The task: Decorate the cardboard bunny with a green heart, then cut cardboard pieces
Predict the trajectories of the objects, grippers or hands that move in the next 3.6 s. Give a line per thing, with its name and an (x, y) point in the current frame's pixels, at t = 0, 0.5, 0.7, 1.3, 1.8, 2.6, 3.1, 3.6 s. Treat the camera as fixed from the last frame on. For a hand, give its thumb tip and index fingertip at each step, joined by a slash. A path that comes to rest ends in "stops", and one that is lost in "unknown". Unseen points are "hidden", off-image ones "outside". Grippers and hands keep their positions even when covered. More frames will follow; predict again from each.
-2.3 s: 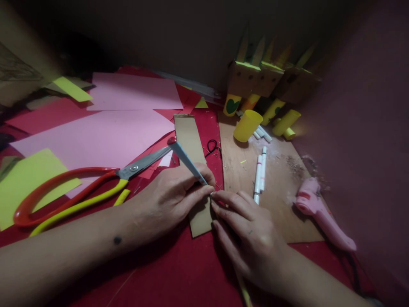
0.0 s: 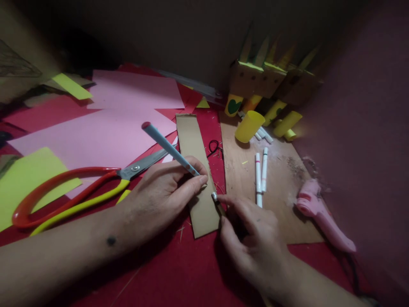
light blue pencil: (173, 151) (193, 140) (232, 182) (233, 204) (235, 201) (234, 198) (234, 197) (195, 145)
yellow pencil with eraser: (221, 209) (220, 208) (220, 209) (223, 219) (224, 223) (223, 218) stops
left hand: (207, 176)/(204, 188) (200, 172)/(203, 187) (200, 190)/(214, 192) (207, 204)/(214, 209) (205, 204)/(215, 207) (206, 203)/(214, 209) (207, 202)/(212, 212) (196, 165)/(197, 168)
right hand: (227, 218)/(216, 201) (226, 217)/(214, 207) (226, 217)/(215, 206) (227, 229)/(217, 221) (229, 235)/(230, 238) (227, 227)/(224, 226) (226, 229)/(223, 229) (228, 231)/(225, 237)

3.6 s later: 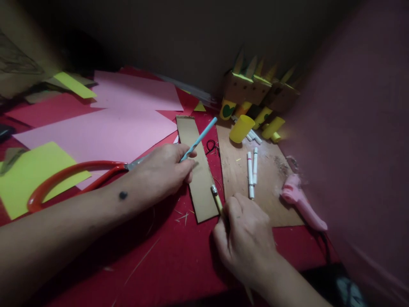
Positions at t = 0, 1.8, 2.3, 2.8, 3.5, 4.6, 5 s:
light blue pencil: (196, 142) (203, 148) (202, 147) (197, 139) (189, 127) (193, 133) (219, 124)
yellow pencil with eraser: (220, 206) (212, 178) stops
left hand: (198, 160)/(197, 163) (193, 165)/(196, 174) (192, 162)/(197, 171) unknown
right hand: (226, 216)/(223, 223) (217, 185)/(218, 194) (216, 186)/(216, 194) (216, 185)/(216, 193) (216, 186)/(213, 192) stops

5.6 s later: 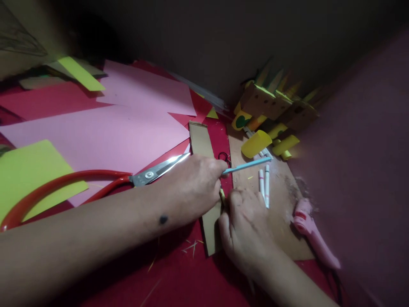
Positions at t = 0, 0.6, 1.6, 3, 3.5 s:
light blue pencil: (242, 167) (238, 165) (239, 163) (214, 149) (213, 142)
left hand: (214, 178)/(215, 189) (210, 180)/(215, 188) (208, 181)/(216, 188) (234, 158)/(217, 181) (230, 155)/(212, 179)

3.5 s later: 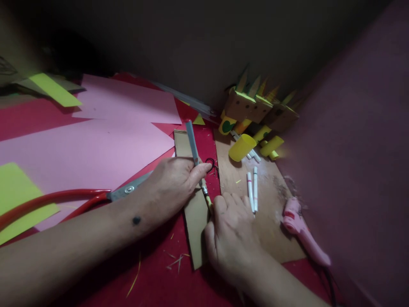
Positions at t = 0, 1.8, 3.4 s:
light blue pencil: (194, 151) hidden (192, 178)
yellow pencil with eraser: (210, 204) (211, 205) (229, 226)
right hand: (215, 218)/(211, 220) (217, 215)/(213, 221) (224, 208)/(225, 221)

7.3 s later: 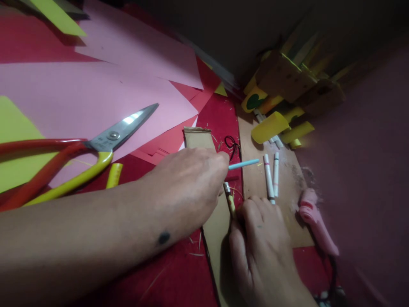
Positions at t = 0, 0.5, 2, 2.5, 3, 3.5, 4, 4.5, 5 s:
light blue pencil: (239, 165) (239, 165) hidden (229, 124) (233, 132) (242, 141) (243, 140) (246, 137) (229, 132)
brown cardboard strip: (217, 223) (217, 223) (217, 223) (217, 223) (217, 223) (217, 223) (217, 223) (217, 223) (211, 216)
right hand: (240, 223)/(234, 232) (239, 226)/(233, 232) (234, 223)/(228, 225) stops

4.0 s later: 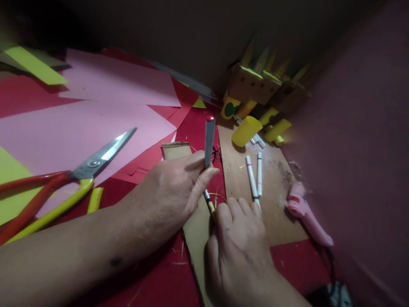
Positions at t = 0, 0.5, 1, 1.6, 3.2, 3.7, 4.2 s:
light blue pencil: (209, 150) (210, 147) (196, 145) (194, 151) hidden hidden (187, 147)
yellow pencil with eraser: (212, 209) (212, 209) (213, 211) (248, 230) stops
brown cardboard strip: (197, 225) (197, 225) (195, 226) (204, 233) (210, 245) stops
left hand: (214, 167)/(207, 184) (212, 169)/(204, 188) (191, 167)/(181, 183) (188, 171)/(183, 182) unknown
right hand: (218, 229)/(211, 229) (217, 230)/(212, 231) (218, 228)/(213, 231) (238, 214)/(245, 228) stops

